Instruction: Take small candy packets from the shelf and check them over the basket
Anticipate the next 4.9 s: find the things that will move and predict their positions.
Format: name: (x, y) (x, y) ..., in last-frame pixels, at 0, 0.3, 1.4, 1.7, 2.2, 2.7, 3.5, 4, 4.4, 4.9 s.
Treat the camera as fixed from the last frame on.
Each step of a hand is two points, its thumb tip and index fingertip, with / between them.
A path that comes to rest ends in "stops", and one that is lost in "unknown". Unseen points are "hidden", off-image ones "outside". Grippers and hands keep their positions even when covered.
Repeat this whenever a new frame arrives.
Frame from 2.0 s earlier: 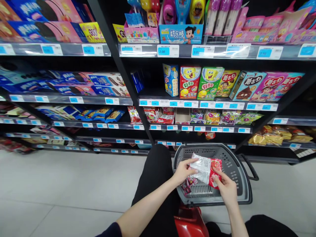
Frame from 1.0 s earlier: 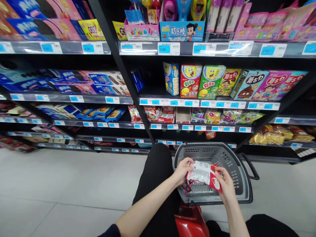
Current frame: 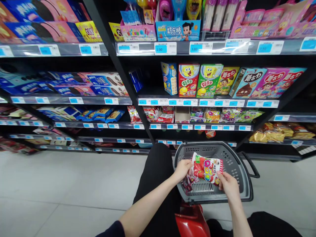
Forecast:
red and white candy packet: (206, 169) (204, 169) (190, 174) (191, 174) hidden hidden hidden hidden hidden hidden
red and white candy packet: hidden hidden hidden (158, 120) (183, 178) (187, 190) (199, 170) (197, 182) (204, 179) (208, 178)
left hand: (195, 162)/(192, 168) (192, 159)/(193, 161) (161, 122)/(165, 121) (155, 121)/(159, 121) unknown

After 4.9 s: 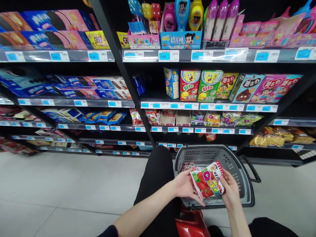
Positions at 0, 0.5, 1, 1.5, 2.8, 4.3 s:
red and white candy packet: (208, 181) (202, 186) (201, 175) (200, 174) (197, 205) (200, 177)
left hand: (194, 167)/(206, 175) (197, 185)/(204, 178) (197, 179)/(197, 164) (196, 176)/(195, 173) (199, 184)/(198, 183) (195, 178)/(195, 175)
right hand: (220, 175)/(221, 169) (218, 184)/(217, 184) (212, 179)/(211, 168) (208, 178)/(207, 177) (205, 182)/(205, 175) (210, 182)/(208, 181)

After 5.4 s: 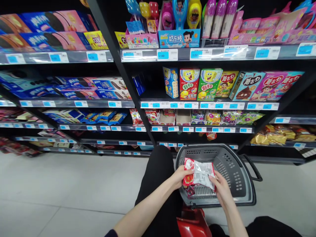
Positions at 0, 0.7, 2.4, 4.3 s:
red and white candy packet: (199, 174) (199, 176) (206, 174) (205, 175)
left hand: (195, 171)/(196, 167) (193, 178)/(195, 170) (196, 170)/(197, 167) (200, 180)/(204, 179)

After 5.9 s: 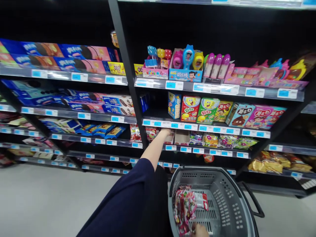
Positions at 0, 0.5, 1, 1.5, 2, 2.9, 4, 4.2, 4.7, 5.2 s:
red and white candy packet: hidden (161, 139) (195, 226) (204, 199) (202, 207) (201, 206) (204, 212) (203, 213) (199, 207) (188, 223)

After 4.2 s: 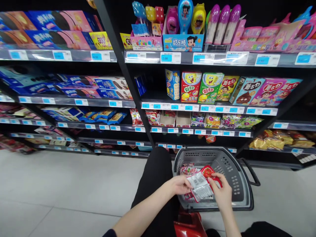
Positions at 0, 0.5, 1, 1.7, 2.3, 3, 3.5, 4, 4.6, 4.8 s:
red and white candy packet: (202, 183) (199, 178) (189, 190) (198, 185) (203, 180) (204, 191) (202, 177) (203, 173) stops
left hand: (192, 189)/(200, 177) (188, 179)/(193, 168) (196, 181)/(205, 180) (200, 181)/(198, 163) (199, 179)/(200, 176) (199, 200)/(201, 188) (198, 173)/(195, 163) (193, 163)/(193, 171) (193, 170)/(192, 161) (191, 167)/(194, 163)
right hand: (211, 178)/(212, 176) (206, 179)/(208, 175) (195, 180)/(196, 169) (206, 176)/(202, 172) (211, 177)/(210, 172) (213, 178)/(214, 175) (215, 177)/(216, 171) (215, 176)/(216, 176) (216, 180)/(215, 179) (219, 179)/(218, 177)

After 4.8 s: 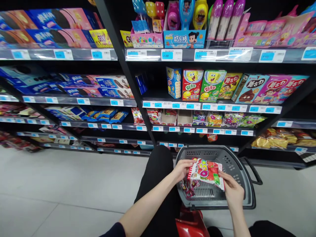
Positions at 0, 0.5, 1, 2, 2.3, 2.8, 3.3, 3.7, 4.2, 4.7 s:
red and white candy packet: (206, 172) (208, 174) (205, 176) (204, 178) (203, 179) (204, 177) (203, 173) (205, 173) (202, 177) (202, 179)
left hand: (193, 166)/(196, 162) (199, 171)/(197, 165) (200, 178)/(200, 171) (197, 176)/(201, 173) (196, 177)/(202, 175) (200, 174)/(196, 174) (200, 174)/(201, 170) (198, 169)/(204, 171) (196, 173)/(199, 168) (197, 169)/(197, 166)
right hand: (221, 178)/(219, 176) (220, 175)/(223, 170) (214, 180)/(215, 179) (211, 180)/(208, 180) (207, 180)/(205, 179) (208, 177)/(211, 184) (209, 176)/(214, 170) (219, 175)/(219, 169) (217, 183)/(214, 177) (208, 178)/(207, 175)

